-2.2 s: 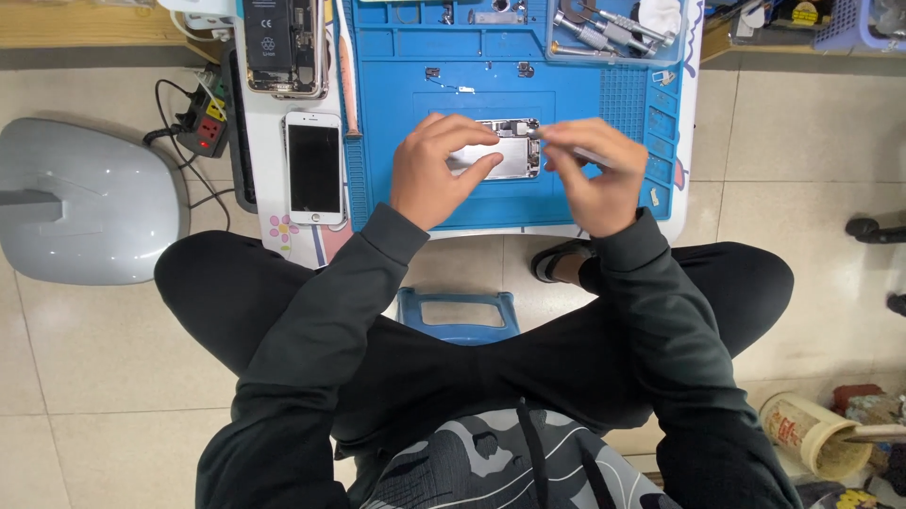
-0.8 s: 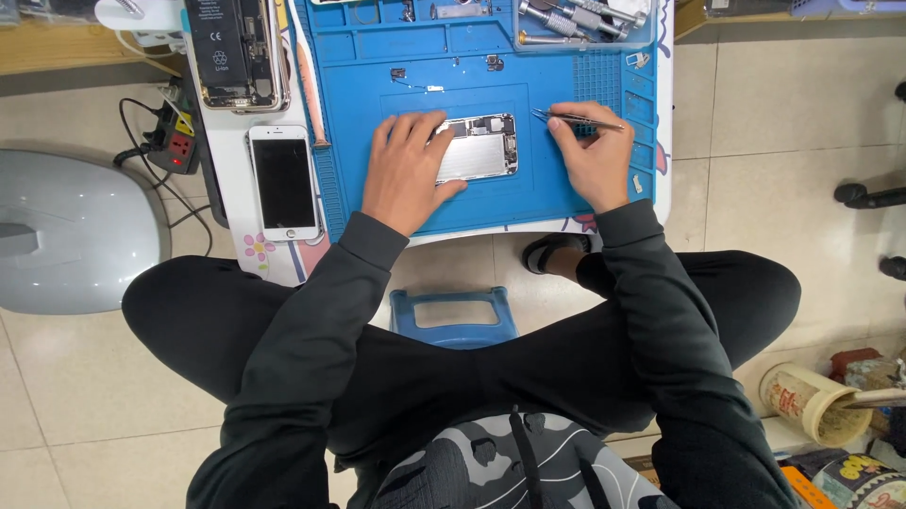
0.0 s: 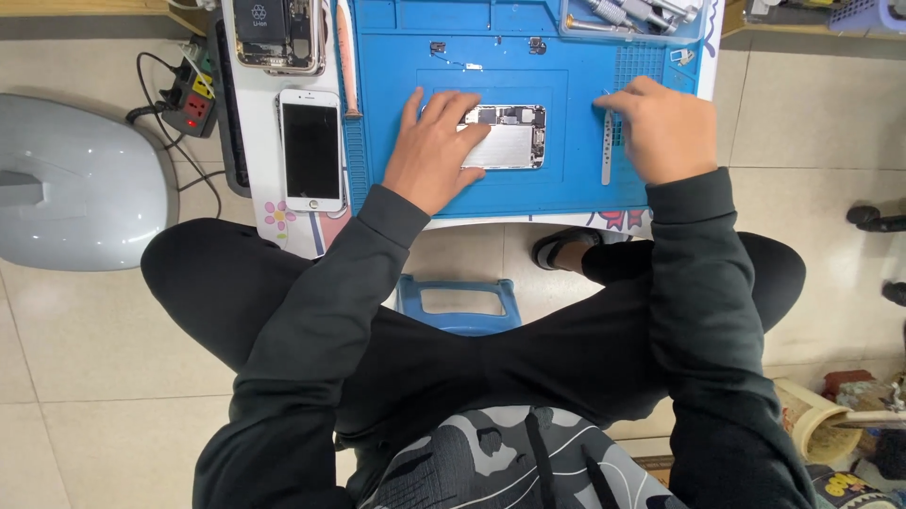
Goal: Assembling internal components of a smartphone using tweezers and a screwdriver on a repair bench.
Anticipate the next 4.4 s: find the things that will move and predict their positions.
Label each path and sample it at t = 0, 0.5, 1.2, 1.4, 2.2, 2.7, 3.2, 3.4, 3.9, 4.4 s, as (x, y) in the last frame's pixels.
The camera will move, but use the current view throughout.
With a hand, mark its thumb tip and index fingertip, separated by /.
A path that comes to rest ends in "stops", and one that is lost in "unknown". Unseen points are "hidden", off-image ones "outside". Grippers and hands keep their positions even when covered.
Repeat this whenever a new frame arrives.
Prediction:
silver precision screwdriver: hidden (634, 11) (571, 70) (559, 69) (532, 87) (524, 90) (515, 94) stops
right hand: (634, 109)/(601, 100) (639, 15)/outside (558, 73)/(560, 77) (538, 78)/(554, 77) (512, 97)/(516, 86) (508, 101)/(510, 91) (498, 99)/(510, 94) (506, 104)/(507, 85) (516, 86)/(501, 68) (501, 83)/(508, 76)

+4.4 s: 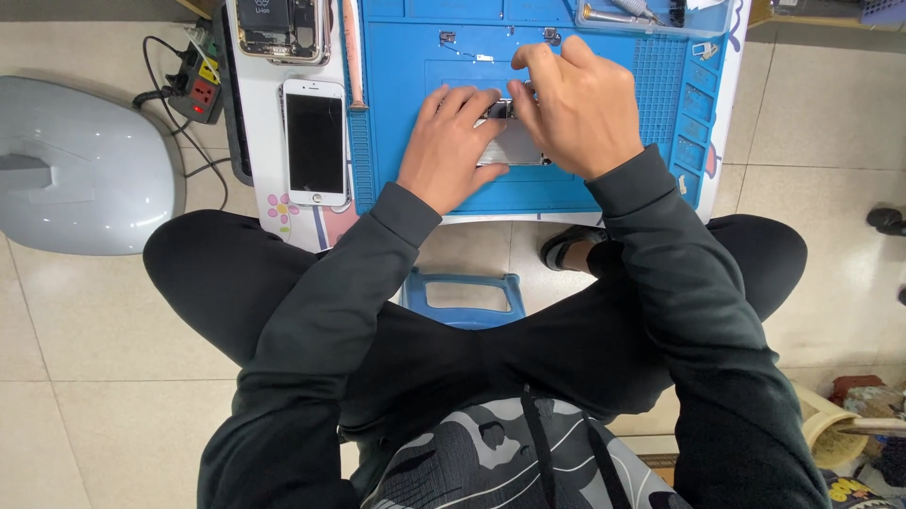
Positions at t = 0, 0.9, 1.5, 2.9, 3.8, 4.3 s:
metal tweezers: (626, 135) (626, 135) (626, 135) (626, 135) (631, 118) (584, 111)
left hand: (505, 167)/(499, 126) (505, 168)/(499, 127) (505, 154)/(498, 124) (493, 132)/(500, 115) (489, 129)/(502, 114) (489, 124)/(501, 113)
right hand: (517, 75)/(524, 68) (516, 83)/(526, 68) (536, 92)/(540, 69) outside (658, 118)/(646, 90) (544, 113)/(543, 90)

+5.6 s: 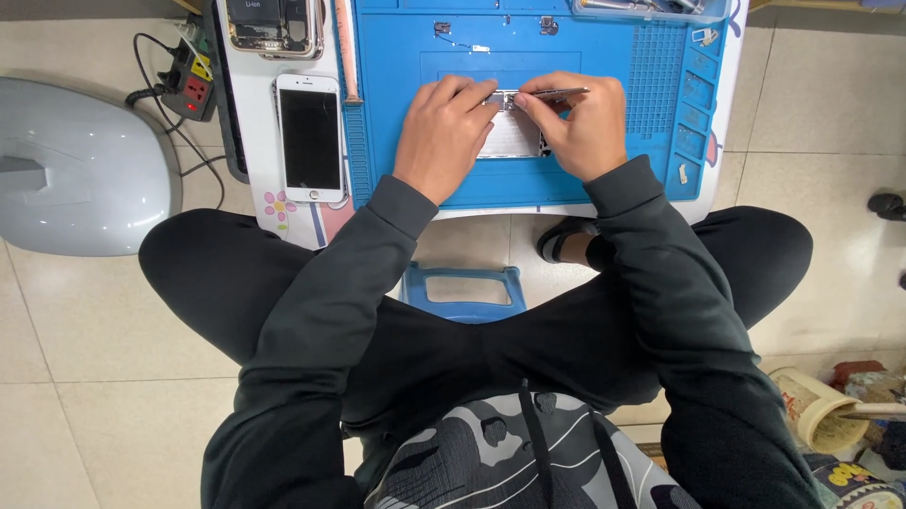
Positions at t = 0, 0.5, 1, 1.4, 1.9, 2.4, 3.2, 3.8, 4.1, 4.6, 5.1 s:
metal tweezers: (545, 92) (548, 92) (542, 92) (534, 93) (532, 96) (575, 91) (523, 103) (526, 100) (526, 102) (520, 102) (588, 95)
left hand: (487, 115)/(497, 105) (485, 115)/(497, 104) (458, 112)/(457, 95) (456, 114)/(453, 88) (448, 115)/(435, 87) (446, 108)/(434, 88) (451, 131)/(430, 91) (455, 128)/(437, 91) (455, 125)/(437, 89) (463, 127)/(438, 70) (452, 124)/(441, 73)
right hand: (517, 92)/(521, 95) (520, 92)/(522, 94) (510, 93)/(509, 95) (504, 93)/(503, 97) (501, 97)/(501, 99) (546, 78)/(538, 70) (512, 102)/(505, 96) (517, 102)/(510, 95) (504, 107)/(506, 92) (500, 96)/(504, 88) (577, 83)/(579, 57)

